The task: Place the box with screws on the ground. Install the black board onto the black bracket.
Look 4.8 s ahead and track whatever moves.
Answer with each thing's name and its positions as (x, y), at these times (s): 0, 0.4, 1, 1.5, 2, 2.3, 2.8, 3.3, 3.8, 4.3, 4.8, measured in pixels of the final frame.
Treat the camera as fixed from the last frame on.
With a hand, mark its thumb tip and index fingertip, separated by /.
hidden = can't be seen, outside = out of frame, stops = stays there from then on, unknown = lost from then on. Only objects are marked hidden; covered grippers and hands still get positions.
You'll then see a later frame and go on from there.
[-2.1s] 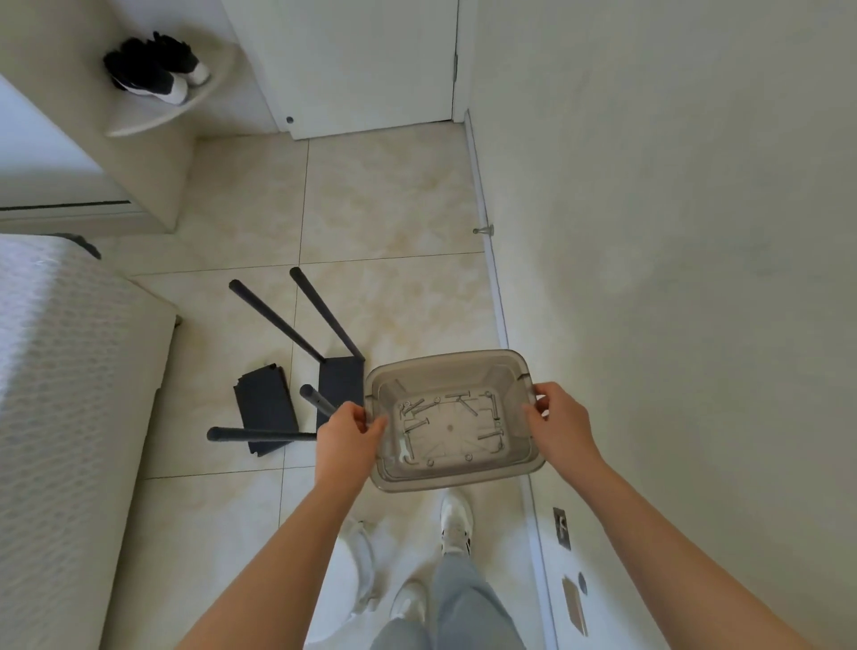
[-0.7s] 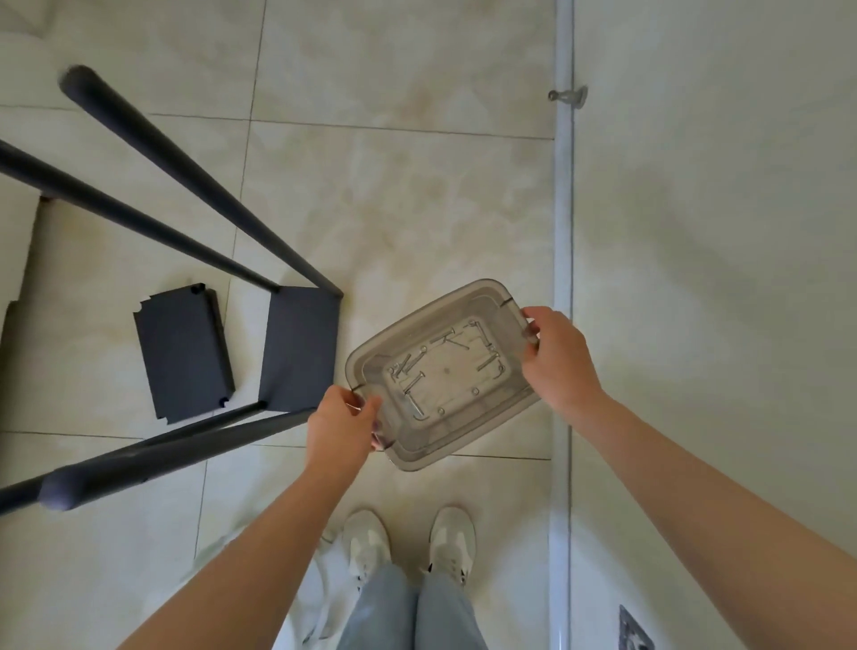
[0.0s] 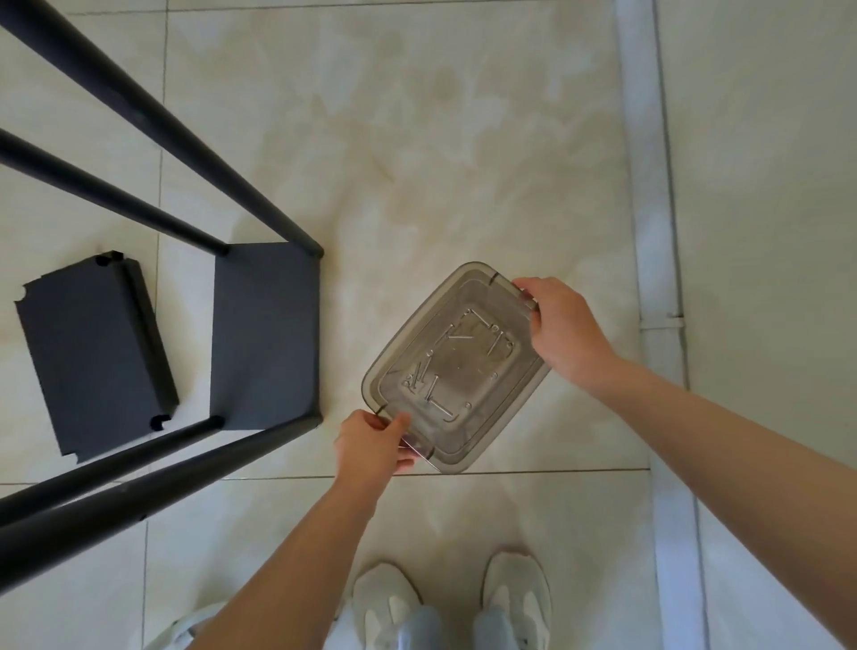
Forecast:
translucent plastic box of screws: (458, 366) (452, 366) (460, 367) (461, 347) (470, 334) (475, 336) (464, 332) (462, 322) stops
left hand: (401, 417)/(393, 430) (403, 418)/(395, 428) (408, 345)/(388, 325) (418, 305)/(422, 304) (429, 297)/(437, 296) (432, 299)/(441, 303) (422, 292)/(426, 296) (424, 273)/(419, 271) (351, 299)/(358, 289) (284, 453)/(298, 466) (179, 501)/(121, 493)
right hand: (543, 312)/(515, 284) (529, 309)/(503, 282) (535, 344)/(539, 329) (535, 300)/(534, 292) (547, 283)/(549, 277) (576, 299)/(594, 284) (582, 317)/(584, 321) (551, 305)/(550, 309) (445, 207)/(439, 193) (132, 107)/(150, 31) (126, 95)/(133, 66)

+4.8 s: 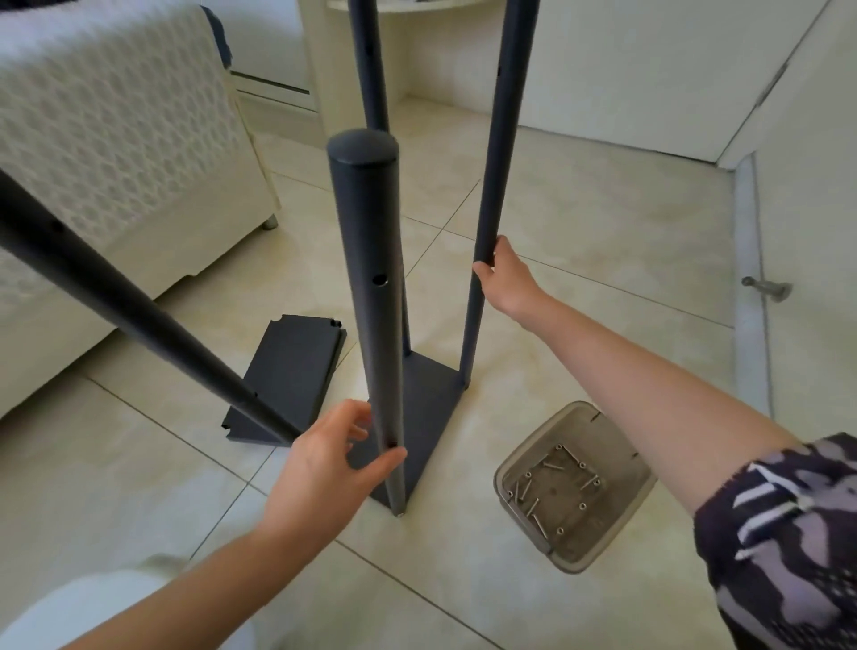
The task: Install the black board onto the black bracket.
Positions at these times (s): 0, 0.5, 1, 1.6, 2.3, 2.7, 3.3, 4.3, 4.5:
black four-post bracket frame: (419, 409) (424, 409) (425, 390) (426, 328) (417, 320) (404, 332) (422, 325) (397, 383) (390, 393)
left hand: (404, 451)/(385, 425) (381, 409)/(383, 393) (350, 359)/(351, 342) (335, 264)/(348, 252) (349, 238)/(353, 229) (348, 242)/(350, 231) (352, 238)/(359, 226) (317, 293)/(321, 280) (309, 299)/(313, 287)
right hand: (480, 259)/(484, 251) (520, 269)/(528, 260) (525, 283)/(531, 274) (514, 267)/(533, 252) (502, 265)/(514, 261) (494, 287)/(507, 285) (515, 274)/(530, 263) (496, 336)/(514, 331) (490, 347)/(507, 340)

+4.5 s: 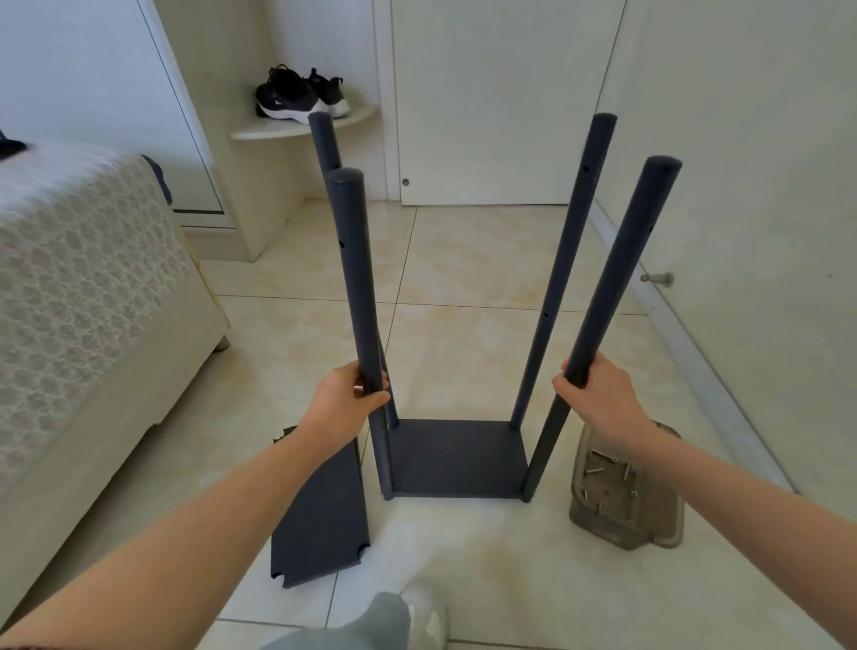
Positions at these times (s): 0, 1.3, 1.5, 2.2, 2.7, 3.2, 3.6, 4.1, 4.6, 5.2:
black board with notched corners: (321, 512) (311, 493) (315, 495) (311, 490) (246, 464) (173, 363) (204, 257) (264, 107) (440, 66) (485, 103)
left hand: (383, 390)/(381, 377) (276, 502)/(265, 510) (281, 506)/(272, 518) (282, 503)/(276, 513) (210, 487)/(219, 494) (72, 331)/(104, 333) outside/(27, 204) (42, 102)/(43, 132) (254, 71)/(254, 90) (338, 110)/(339, 117)
right hand: (555, 376)/(564, 366) (346, 531)/(374, 520) (342, 522)/(362, 522) (337, 516)/(347, 512) (279, 470)/(283, 466) (259, 337)/(251, 348) (346, 182)/(337, 197) (502, 75)/(457, 149) (642, 50)/(639, 75) (675, 60)/(647, 99)

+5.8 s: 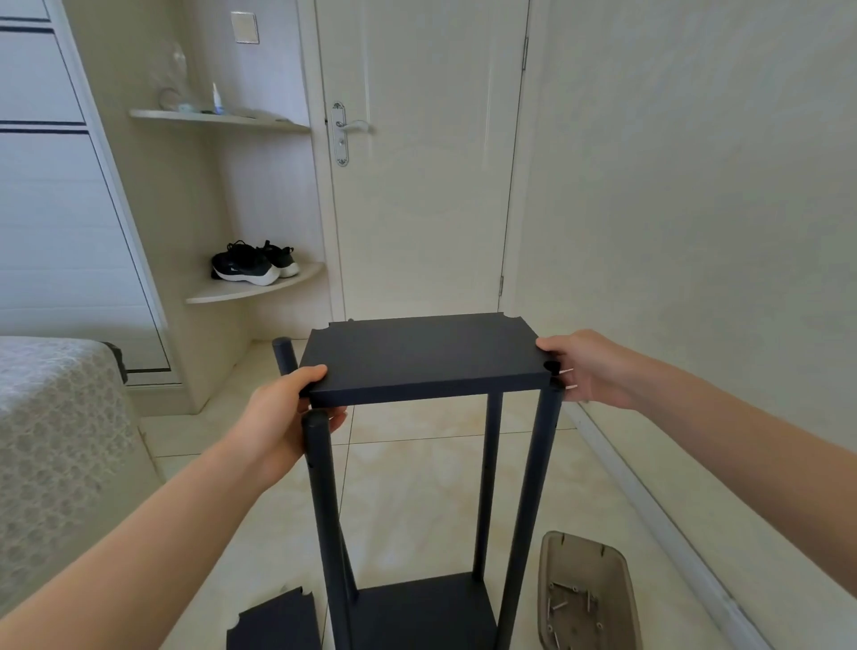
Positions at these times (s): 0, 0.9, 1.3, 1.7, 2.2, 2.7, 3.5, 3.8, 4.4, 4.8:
black board with notched corners: (428, 355) (427, 375) (431, 382) (428, 390) (429, 415) (426, 433) (426, 476) (419, 452) (418, 463) (418, 478)
left hand: (328, 368)/(328, 372) (329, 383)/(329, 390) (326, 388)/(333, 393) (321, 404)/(327, 404) (306, 446)/(329, 448) (302, 469)/(328, 461) (327, 497)/(338, 505) (322, 466)/(335, 465) (311, 483)/(332, 473) (316, 498)/(334, 494)
right hand: (537, 348)/(532, 360) (530, 366)/(526, 376) (537, 372)/(534, 378) (540, 381)/(532, 384) (541, 400)/(528, 404) (536, 420)/(528, 427) (533, 475)/(523, 482) (522, 460)/(511, 462) (514, 472)/(506, 478) (513, 487)/(503, 493)

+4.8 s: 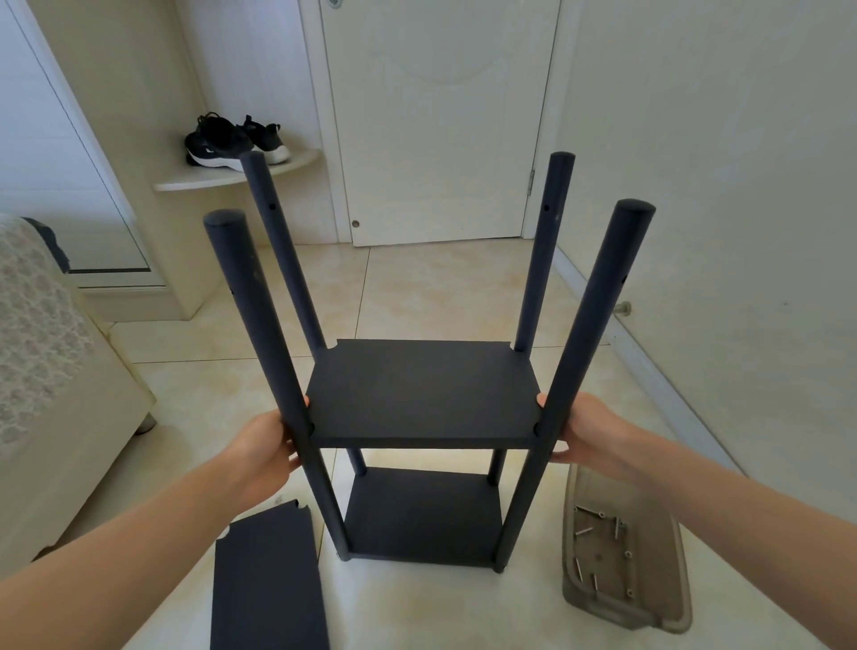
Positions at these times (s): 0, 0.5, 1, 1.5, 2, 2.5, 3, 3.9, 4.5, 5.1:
black four-post bracket frame: (423, 516) (423, 516) (426, 521) (427, 512) (451, 531) (491, 537) (502, 531) (500, 540) (510, 550) (508, 534)
black board with notched corners: (423, 391) (426, 396) (426, 399) (433, 390) (424, 393) (428, 390) (435, 389) (432, 392) (438, 397) (440, 395)
left hand: (293, 411)/(315, 407) (291, 414)/(314, 409) (268, 452)/(293, 450) (308, 420)/(316, 411) (420, 443)/(419, 440) (482, 435)/(484, 430) (485, 436)/(486, 424) (478, 439)/(479, 432) (484, 442)/(484, 434) (482, 442)/(486, 433)
right hand: (547, 406)/(534, 413) (546, 417)/(530, 418) (549, 416)/(527, 415) (533, 426)/(511, 424) (513, 436)/(498, 440) (516, 433)/(504, 438) (554, 457)/(549, 460) (565, 590)/(567, 579) (579, 613)/(579, 626) (574, 598)/(571, 580)

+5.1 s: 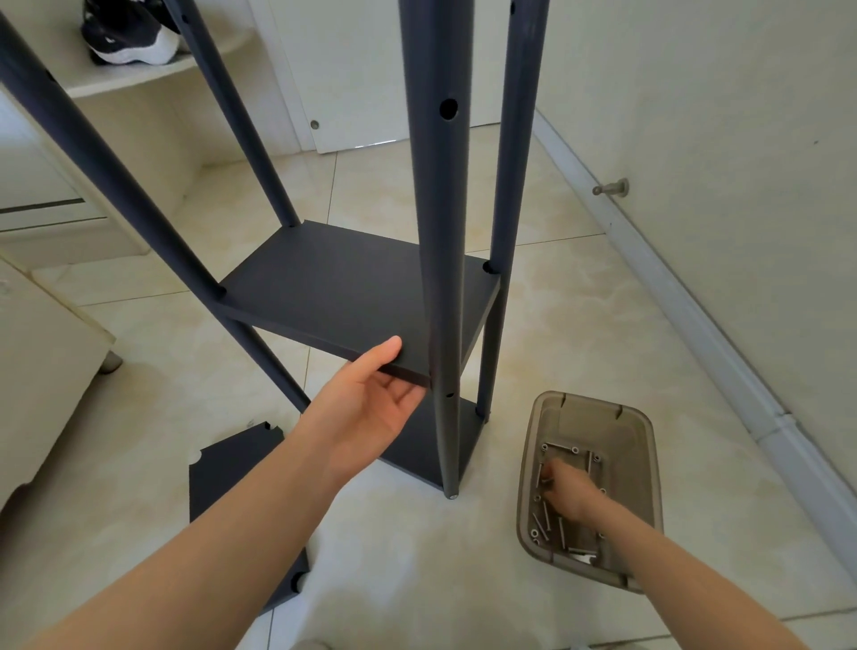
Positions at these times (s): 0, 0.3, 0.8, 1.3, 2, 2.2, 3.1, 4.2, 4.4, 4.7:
black four-post bracket frame: (422, 442) (422, 443) (425, 446) (409, 453) (401, 454) stops
black board with notched corners: (355, 292) (355, 292) (354, 293) (345, 293) (344, 297) (343, 296) (340, 296) (337, 289) (337, 290) (338, 298)
silver screw: hidden hidden hidden (488, 419) (461, 407) (459, 408) (453, 398) stops
right hand: (548, 491)/(547, 474) (556, 498)/(553, 477) (552, 489)/(549, 490) (492, 437)/(500, 437) (463, 434)/(471, 438) (462, 429)/(469, 436) (450, 404)/(455, 410) stops

